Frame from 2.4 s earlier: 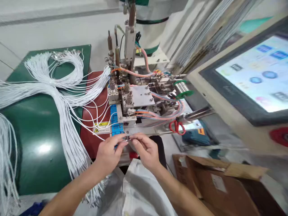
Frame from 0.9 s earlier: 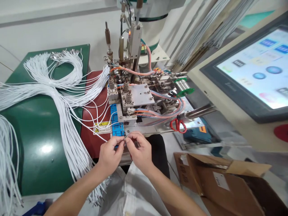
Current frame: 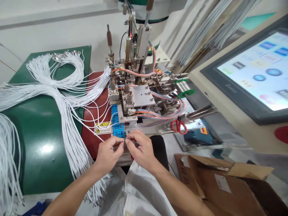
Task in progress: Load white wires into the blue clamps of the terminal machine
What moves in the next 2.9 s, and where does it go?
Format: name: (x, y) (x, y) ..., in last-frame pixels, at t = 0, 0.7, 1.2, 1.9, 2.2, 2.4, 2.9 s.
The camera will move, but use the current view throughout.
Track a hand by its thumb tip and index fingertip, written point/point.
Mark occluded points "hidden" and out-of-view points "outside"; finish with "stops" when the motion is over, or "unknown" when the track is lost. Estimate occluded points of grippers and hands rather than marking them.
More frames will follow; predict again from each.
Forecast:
white wire: (95, 134) (95, 133) (95, 133) (90, 138) stops
left hand: (122, 143)/(124, 143) (121, 141)/(124, 134) (122, 141)/(123, 136) (111, 136)/(116, 137) (111, 136)/(116, 136) (110, 136)/(116, 135) (111, 137)/(115, 131)
right hand: (129, 139)/(126, 143) (127, 137)/(126, 141) (127, 137)/(126, 140) (129, 134)/(128, 137) (129, 131)/(129, 136) (127, 130)/(129, 137) (134, 125)/(132, 133)

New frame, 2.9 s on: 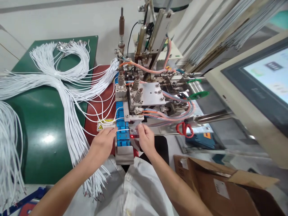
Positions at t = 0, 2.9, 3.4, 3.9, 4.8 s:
white wire: (94, 135) (102, 134) stops
bunch of white wires with connectors: (100, 86) (100, 80) (69, 66) (77, 84) (83, 78)
left hand: (115, 135)/(119, 129) (106, 70)/(103, 70) (66, 52)/(60, 54) (75, 74)/(64, 69) (81, 131)/(83, 130)

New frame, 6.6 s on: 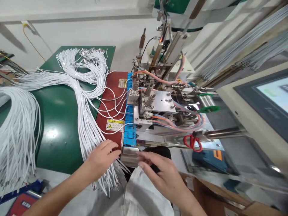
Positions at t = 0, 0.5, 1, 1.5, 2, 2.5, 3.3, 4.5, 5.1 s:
white wire: (110, 153) (113, 149) (113, 138) (110, 137) stops
left hand: (114, 156)/(121, 155) (125, 154)/(124, 157) (142, 144)/(146, 138) (138, 138)/(139, 140) (138, 137)/(139, 140) (138, 138)/(137, 140) (136, 138)/(136, 140) (137, 138)/(137, 141) (135, 137)/(135, 140)
right hand: (142, 163)/(137, 155) (152, 154)/(146, 151) (150, 142)/(147, 142) (143, 138)/(141, 137) (142, 137)/(140, 141) (142, 136)/(140, 140) (141, 136)/(140, 141) (141, 137)/(139, 138) (140, 137)/(139, 142)

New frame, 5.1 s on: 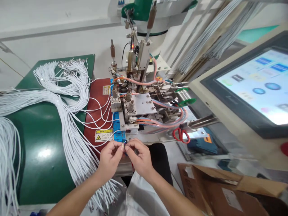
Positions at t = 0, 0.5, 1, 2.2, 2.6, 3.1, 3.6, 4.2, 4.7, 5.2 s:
white wire: hidden hidden hidden hidden hidden (97, 165) (99, 154) (98, 153) (98, 151) (100, 150)
left hand: (123, 147)/(124, 149) (125, 148)/(127, 141) (126, 148)/(127, 140) (114, 143)/(119, 145) (114, 146)/(118, 145) (111, 177)/(109, 177) (126, 157)/(130, 153) (125, 151)/(128, 152) (124, 149)/(126, 150) (122, 149)/(124, 150)
right hand: (127, 146)/(127, 152) (127, 144)/(129, 148) (130, 145)/(129, 150) (129, 139)/(129, 146) (129, 138)/(131, 147) (144, 137)/(140, 144) (135, 153)/(132, 154) (130, 150)/(129, 151) (129, 148)/(128, 151) (128, 148)/(126, 150)

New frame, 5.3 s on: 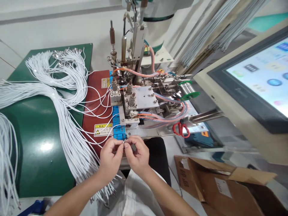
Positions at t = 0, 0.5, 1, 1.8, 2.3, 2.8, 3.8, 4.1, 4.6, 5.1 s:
white wire: (99, 145) (93, 152) (94, 149) (94, 149) (92, 147) (92, 147) (91, 147) (91, 148) (91, 149) (94, 142)
left hand: (122, 144)/(123, 144) (121, 151)/(124, 157) (122, 146)/(123, 146) (122, 141)/(121, 136) (115, 138)/(118, 137) (114, 138)/(117, 139) (113, 138)/(118, 140) (114, 139)/(117, 139) (113, 140)/(117, 140) (107, 175)/(102, 181)
right hand: (127, 143)/(126, 145) (127, 149)/(126, 154) (127, 142)/(126, 144) (130, 142)/(129, 146) (130, 137)/(129, 140) (130, 134)/(128, 137) (129, 135)/(129, 138) (130, 135)/(130, 138) (127, 132)/(131, 142) (145, 132)/(141, 139)

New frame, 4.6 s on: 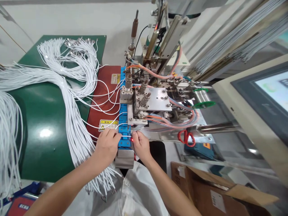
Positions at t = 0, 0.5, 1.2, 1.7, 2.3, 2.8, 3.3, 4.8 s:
white wire: (96, 142) (99, 136) stops
white wire: hidden (100, 156) (106, 142) (105, 142) (104, 143) (105, 141) (104, 142) (96, 143)
left hand: (118, 137)/(121, 137) (108, 170)/(103, 175) (132, 148)/(138, 134) (130, 146)/(135, 148) (129, 144)/(131, 145) (129, 145)/(131, 150) (128, 146)/(131, 147) (117, 134)/(122, 135)
right hand: (133, 132)/(135, 142) (153, 134)/(146, 140) (146, 141)/(139, 140) (139, 146)/(136, 144) (136, 143)/(135, 146) (136, 144)/(135, 147) (138, 145)/(134, 148) (136, 137)/(134, 140)

